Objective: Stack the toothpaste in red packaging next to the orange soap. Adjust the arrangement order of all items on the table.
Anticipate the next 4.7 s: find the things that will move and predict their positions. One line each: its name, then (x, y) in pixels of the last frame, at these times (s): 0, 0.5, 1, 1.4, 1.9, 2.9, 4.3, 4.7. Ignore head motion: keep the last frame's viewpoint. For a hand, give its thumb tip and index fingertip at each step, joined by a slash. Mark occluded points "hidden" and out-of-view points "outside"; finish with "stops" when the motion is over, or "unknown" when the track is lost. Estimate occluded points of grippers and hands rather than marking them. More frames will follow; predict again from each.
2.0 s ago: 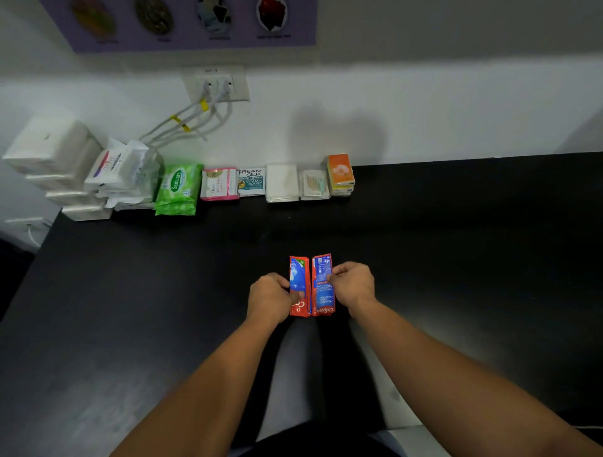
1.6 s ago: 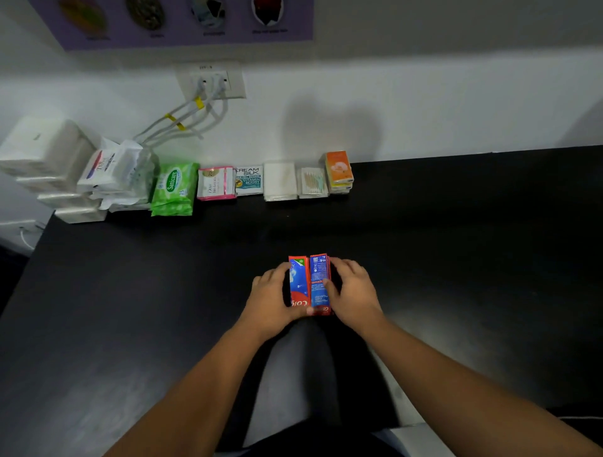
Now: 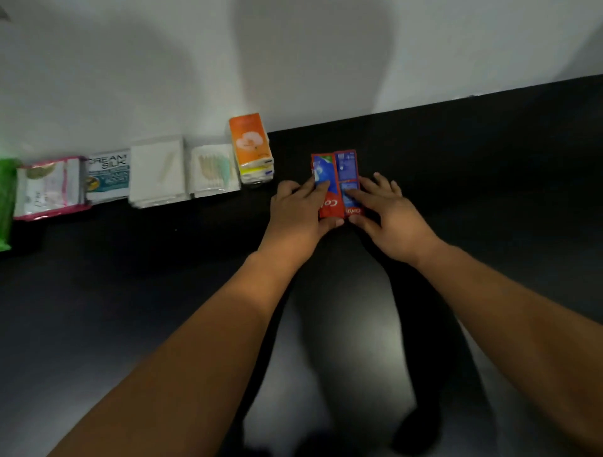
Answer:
red and blue Colgate toothpaste sachets: (336, 185) (357, 147) (357, 139) stops
stack of orange soap packs: (251, 144) (251, 144) (251, 144) (251, 144) (251, 144) (251, 144) (296, 191) (314, 204)
left hand: (340, 213)/(324, 172) (364, 173)/(345, 139) (365, 168)/(341, 135) (368, 169)/(341, 145) (366, 164)/(344, 152) (367, 167)/(347, 144) (293, 211)/(296, 193) (315, 224)/(299, 198)
right hand: (353, 217)/(347, 186) (376, 175)/(367, 145) (377, 166)/(368, 136) (373, 167)/(362, 145) (371, 166)/(364, 143) (373, 169)/(371, 139) (317, 199)/(300, 186) (333, 231)/(334, 202)

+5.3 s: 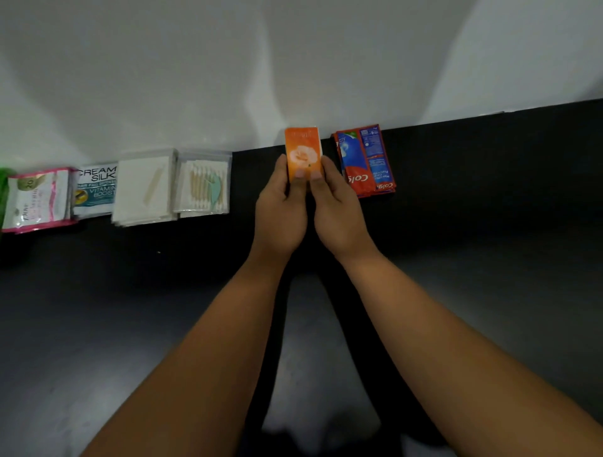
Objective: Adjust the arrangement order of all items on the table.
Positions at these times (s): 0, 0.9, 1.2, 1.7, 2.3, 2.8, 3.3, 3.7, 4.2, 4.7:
clear packets of cotton swabs: (204, 185) (204, 185) (202, 187) (201, 184) (227, 257) (229, 282) (244, 209) (249, 181) stops
left hand: (301, 170)/(302, 160) (227, 209)/(206, 173) (202, 222)/(190, 163) (199, 210)/(193, 163) (228, 300)/(216, 237) (217, 325)/(216, 295) (236, 249)/(224, 222) (236, 211)/(229, 186) (236, 212)/(227, 175) (114, 243)/(96, 221)
right hand: (313, 172)/(302, 162) (256, 210)/(254, 188) (211, 219)/(217, 175) (217, 202)/(215, 169) (244, 291)/(241, 253) (246, 320)/(252, 287) (267, 242)/(266, 217) (263, 210)/(266, 183) (266, 206)/(267, 175) (180, 256)/(190, 221)

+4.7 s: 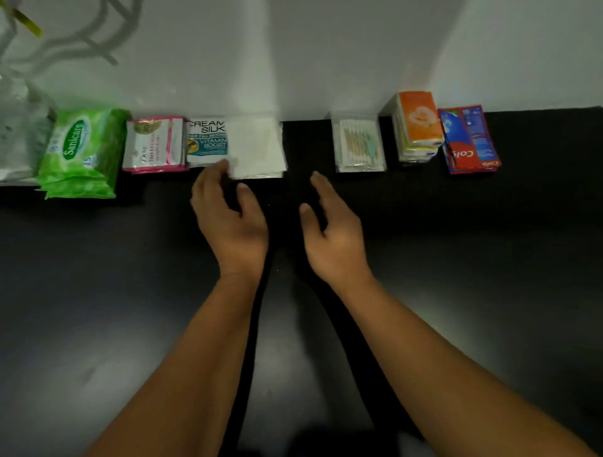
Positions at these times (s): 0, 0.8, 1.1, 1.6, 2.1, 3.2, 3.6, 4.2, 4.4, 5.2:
stack of white tissue packets: (255, 147) (259, 163) (273, 212) (282, 228) (285, 170) (292, 139) stops
left hand: (242, 187)/(225, 166) (249, 191)/(236, 170) (254, 249)/(242, 217) (281, 279)/(253, 229) (285, 206)/(265, 174) (288, 172)/(277, 144) (288, 170)/(261, 138) (281, 185)/(254, 143) (244, 202)/(230, 179) (212, 156)/(203, 120)
right hand: (305, 206)/(314, 175) (274, 195)/(286, 163) (289, 257)/(297, 217) (300, 279)/(312, 235) (302, 210)/(319, 172) (303, 181)/(323, 146) (304, 181)/(322, 149) (301, 205)/(327, 167) (297, 234)/(302, 199) (222, 164)/(216, 149)

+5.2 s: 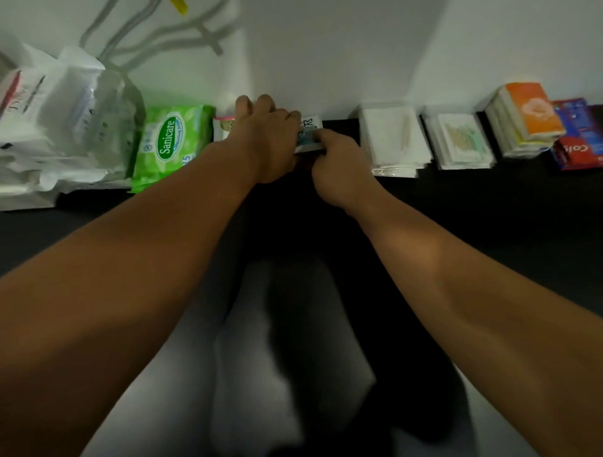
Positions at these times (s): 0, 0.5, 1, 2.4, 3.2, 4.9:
Cream Silk conditioner sachets: (303, 135) (314, 194) (326, 215) (321, 138) stops
pink and white Dove sachets: (224, 129) (224, 129) (224, 129) (224, 129) (224, 129) (245, 136)
left hand: (302, 154)/(290, 116) (326, 223)/(309, 176) (325, 251)/(321, 212) (364, 189)/(356, 154) (377, 189)/(361, 153) (254, 166)/(249, 166)
right hand: (320, 162)/(309, 147) (334, 222)/(331, 192) (353, 241)/(356, 211) (421, 188)/(443, 157) (416, 193)/(438, 159) (266, 142)/(255, 153)

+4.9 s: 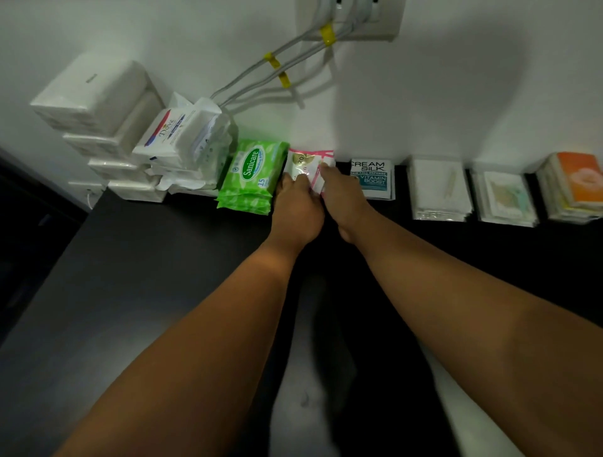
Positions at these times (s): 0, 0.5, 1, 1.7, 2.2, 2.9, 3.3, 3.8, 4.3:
pink and white Dove sachets: (309, 170) (315, 167) (315, 206) (315, 207) (314, 180) (316, 170) stops
left hand: (311, 194)/(308, 193) (314, 189)/(318, 182) (310, 224)/(314, 211) (311, 245)/(294, 218) (312, 216)/(301, 205) (314, 205)/(306, 194) (312, 210)/(307, 181) (237, 213)/(225, 198) (230, 202)/(223, 186)
right hand: (325, 176)/(315, 184) (321, 173)/(317, 180) (330, 217)/(316, 207) (324, 227)/(325, 203) (321, 200)/(320, 184) (318, 191)/(318, 179) (320, 193)/(319, 180) (289, 213)/(297, 197) (248, 199)/(250, 180)

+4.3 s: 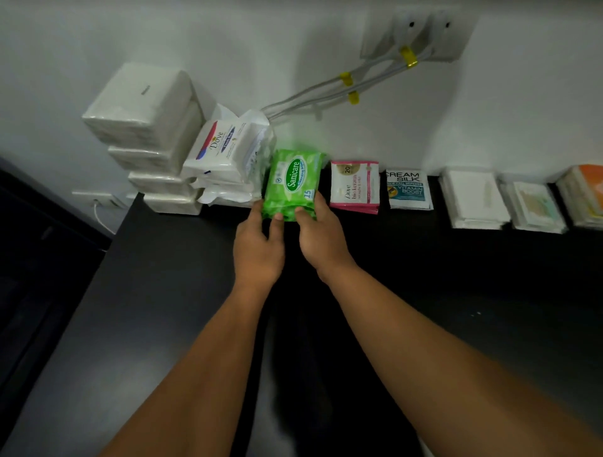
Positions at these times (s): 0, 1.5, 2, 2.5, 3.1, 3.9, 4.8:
green Sanicare wipes packs: (294, 182) (292, 252) (294, 254) (301, 202) (299, 183) stops
left hand: (278, 215)/(266, 198) (283, 272)/(286, 249) (269, 314)/(266, 276) (294, 252)/(288, 227) (298, 227)/(274, 199) (376, 194)/(359, 176) (376, 192)/(354, 180)
right hand: (298, 211)/(297, 192) (307, 268)/(302, 246) (307, 305)/(307, 280) (314, 238)/(336, 222) (309, 218)/(312, 201) (360, 242)/(367, 208) (363, 236)/(368, 207)

